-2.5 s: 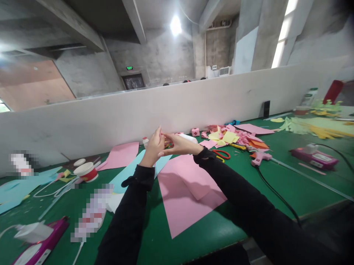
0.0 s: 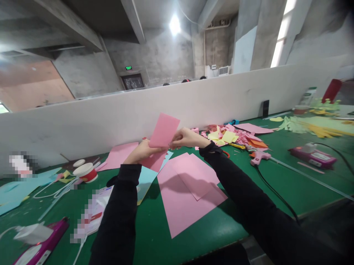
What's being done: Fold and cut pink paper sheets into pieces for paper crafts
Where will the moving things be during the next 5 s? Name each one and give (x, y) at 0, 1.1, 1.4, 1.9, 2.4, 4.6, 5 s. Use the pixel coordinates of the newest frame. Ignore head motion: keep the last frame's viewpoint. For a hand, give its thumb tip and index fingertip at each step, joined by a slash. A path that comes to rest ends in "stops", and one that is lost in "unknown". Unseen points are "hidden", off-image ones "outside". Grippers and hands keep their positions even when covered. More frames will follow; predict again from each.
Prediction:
folded pink paper sheet: (161, 141) (158, 144) (160, 147) (160, 142) (156, 121) (138, 130) (114, 127)
left hand: (167, 150)/(166, 149) (166, 152)/(163, 153) (166, 153)/(165, 152) (161, 148)/(160, 148) (158, 132)/(157, 131) (159, 134)/(161, 137) (142, 127)/(145, 130)
right hand: (170, 146)/(170, 147) (174, 146)/(172, 147) (171, 148)/(169, 149) (172, 144)/(171, 145) (168, 130)/(165, 132) (169, 134)/(167, 136) (179, 126)/(176, 127)

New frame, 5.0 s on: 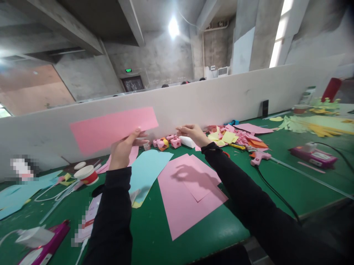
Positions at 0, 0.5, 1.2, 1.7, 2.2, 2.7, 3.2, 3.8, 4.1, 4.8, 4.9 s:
folded pink paper sheet: (114, 130) (149, 125) (168, 144) (168, 153) (170, 155) (170, 156) (179, 155) (178, 152) (169, 147) (174, 148) (173, 146)
left hand: (142, 129)/(145, 132) (159, 132)/(159, 134) (170, 136)/(169, 143) (173, 142)/(170, 145) (170, 143)/(166, 147) (161, 145)/(158, 149) (162, 142)/(161, 149) (174, 152)/(167, 158) (170, 144)/(164, 150) (170, 141)/(163, 146) (167, 139)/(164, 142)
right hand: (178, 127)/(176, 129) (171, 129)/(168, 131) (167, 136)/(174, 139) (170, 143)/(179, 142) (171, 146)/(178, 144) (172, 146)/(179, 144) (175, 142)/(178, 142) (171, 134)/(175, 135) (172, 129)/(176, 123) (167, 137)/(169, 138) (169, 135)/(170, 135)

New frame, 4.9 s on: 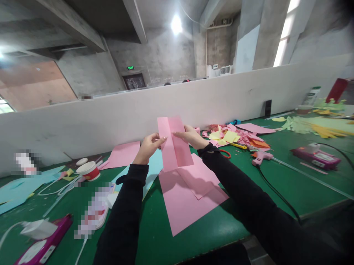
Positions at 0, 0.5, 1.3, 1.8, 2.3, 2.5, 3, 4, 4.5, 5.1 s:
folded pink paper sheet: (175, 144) (171, 145) (165, 136) (165, 134) (166, 140) (171, 149) (171, 152) hidden (169, 152) (168, 143)
left hand: (169, 137)/(165, 140) (169, 138)/(169, 133) (166, 133)/(166, 134) (161, 139)/(150, 116) (163, 137)/(163, 137) (163, 136)/(161, 138) (164, 136)/(163, 140) unknown
right hand: (171, 133)/(172, 133) (173, 131)/(177, 121) (161, 144)/(168, 123) (175, 142)/(169, 133) (170, 148)/(167, 142) (164, 143)/(166, 142) (164, 139)/(169, 144) (185, 130)/(186, 133) (168, 139)/(165, 136) (171, 139)/(165, 137)

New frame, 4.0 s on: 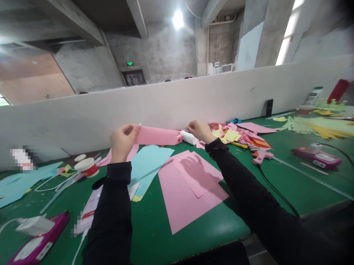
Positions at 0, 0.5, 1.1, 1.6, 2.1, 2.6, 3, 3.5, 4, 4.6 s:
folded pink paper sheet: hidden (169, 150) (168, 140) (164, 138) (168, 151) (158, 146) (155, 154) (143, 143) (169, 150) (172, 156)
right hand: (186, 128)/(187, 130) (169, 136)/(166, 134) (172, 136)/(165, 134) (175, 141)/(168, 138) (168, 145)/(165, 145) (167, 151)/(168, 154) (172, 160)/(171, 160) (169, 155)/(168, 156) (166, 144)/(170, 144) (167, 138)/(169, 144)

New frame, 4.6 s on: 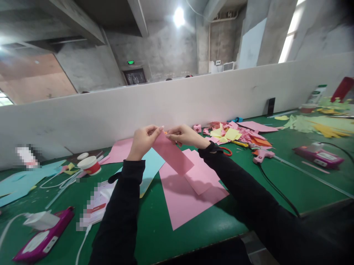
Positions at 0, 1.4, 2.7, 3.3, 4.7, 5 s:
folded pink paper sheet: (172, 154) (141, 135) (160, 150) (165, 150) (157, 146) (161, 146)
left hand: (164, 128)/(163, 135) (113, 118)/(122, 125) (168, 139)/(166, 143) (168, 141)/(168, 144) (159, 139)/(157, 141) (163, 140)/(161, 142)
right hand: (167, 137)/(170, 143) (178, 139)/(182, 144) (169, 138)/(168, 138) (171, 141)/(172, 144) (182, 132)/(181, 132) (174, 136)/(176, 139)

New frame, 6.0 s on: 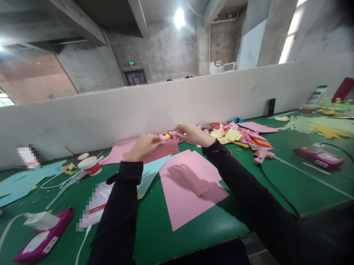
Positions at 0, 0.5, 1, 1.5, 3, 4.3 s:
folded pink paper sheet: (156, 150) (158, 151) (162, 152) (173, 143) (177, 136) (170, 157)
left hand: (164, 142)/(162, 148) (168, 142)/(165, 148) (169, 141)/(166, 148) (159, 140)/(159, 144) (157, 142)/(157, 145) (171, 151)/(169, 155)
right hand: (175, 134)/(175, 135) (178, 137)/(182, 143) (172, 139)/(174, 143) (187, 129)/(187, 132) (191, 126)/(189, 128) (175, 149)/(179, 152)

